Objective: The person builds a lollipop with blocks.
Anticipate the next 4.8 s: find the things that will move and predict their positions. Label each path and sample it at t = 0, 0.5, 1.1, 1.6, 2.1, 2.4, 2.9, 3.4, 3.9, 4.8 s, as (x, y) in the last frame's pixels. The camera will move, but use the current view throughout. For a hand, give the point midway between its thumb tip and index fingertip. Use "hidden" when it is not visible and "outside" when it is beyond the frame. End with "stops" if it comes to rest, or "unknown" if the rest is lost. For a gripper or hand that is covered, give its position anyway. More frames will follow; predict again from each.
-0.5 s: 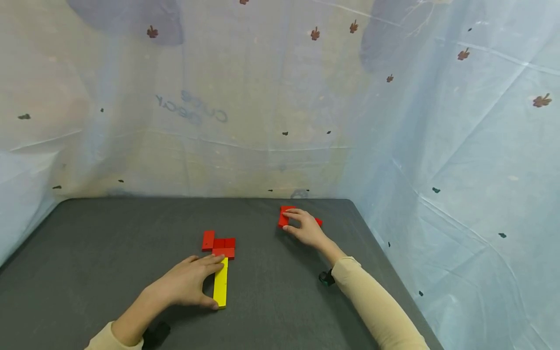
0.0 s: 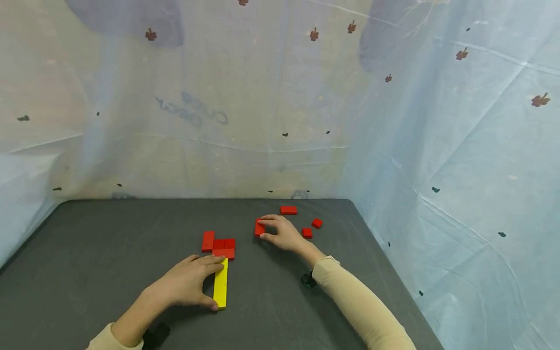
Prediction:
red rectangular block: (260, 227) (248, 236) (244, 241) stops
small red square block: (307, 233) (307, 233) (307, 233) (307, 233) (307, 233) (307, 233) (307, 233) (307, 233) (307, 232) (290, 227)
left hand: (217, 289) (219, 272) unknown
right hand: (255, 229) (243, 238) (239, 243) (235, 243) (235, 243) (238, 243) (275, 234) (300, 232) (304, 233) (288, 228)

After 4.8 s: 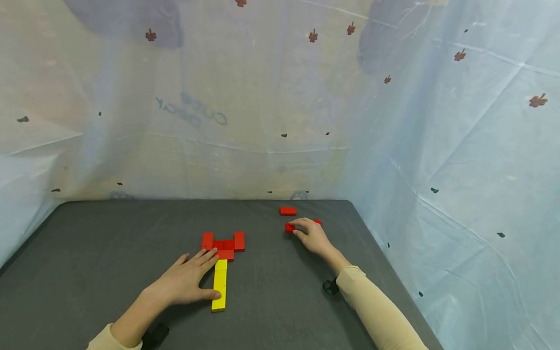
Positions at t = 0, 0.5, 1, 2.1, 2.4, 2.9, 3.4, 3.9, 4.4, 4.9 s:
small red square block: (290, 227) (262, 225) (237, 229) (217, 235) stops
right hand: (287, 228) (260, 226) (234, 229) (215, 234) (216, 234) (216, 234) (216, 235) (217, 234) (243, 222) (290, 215)

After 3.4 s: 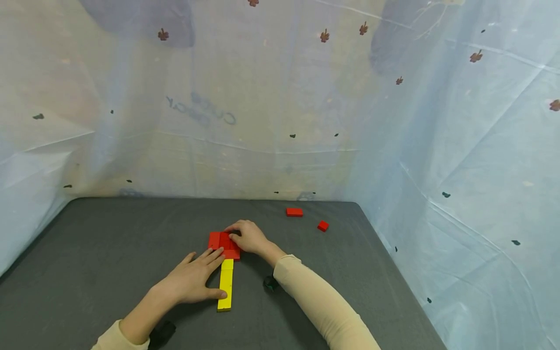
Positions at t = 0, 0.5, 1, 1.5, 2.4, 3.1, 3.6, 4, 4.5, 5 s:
small red square block: (323, 226) (323, 226) (323, 226) (323, 225) (323, 225) (322, 225) (308, 218) (291, 216) (266, 218) (246, 225)
right hand: (223, 234) (224, 233) (250, 222) (297, 216) (323, 226) (320, 225) (306, 219) (288, 217) (264, 219) (243, 226)

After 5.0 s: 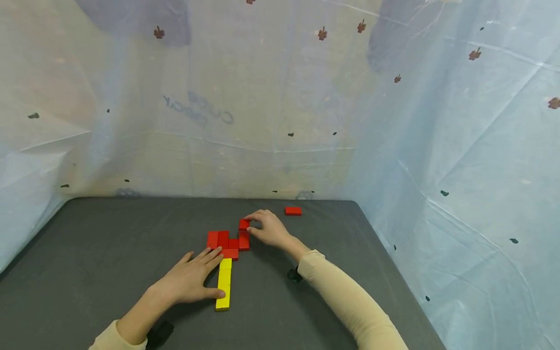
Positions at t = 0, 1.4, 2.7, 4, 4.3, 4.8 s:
small red square block: (244, 225) (233, 235) stops
right hand: (241, 225) (231, 235) (241, 232) (291, 208) stops

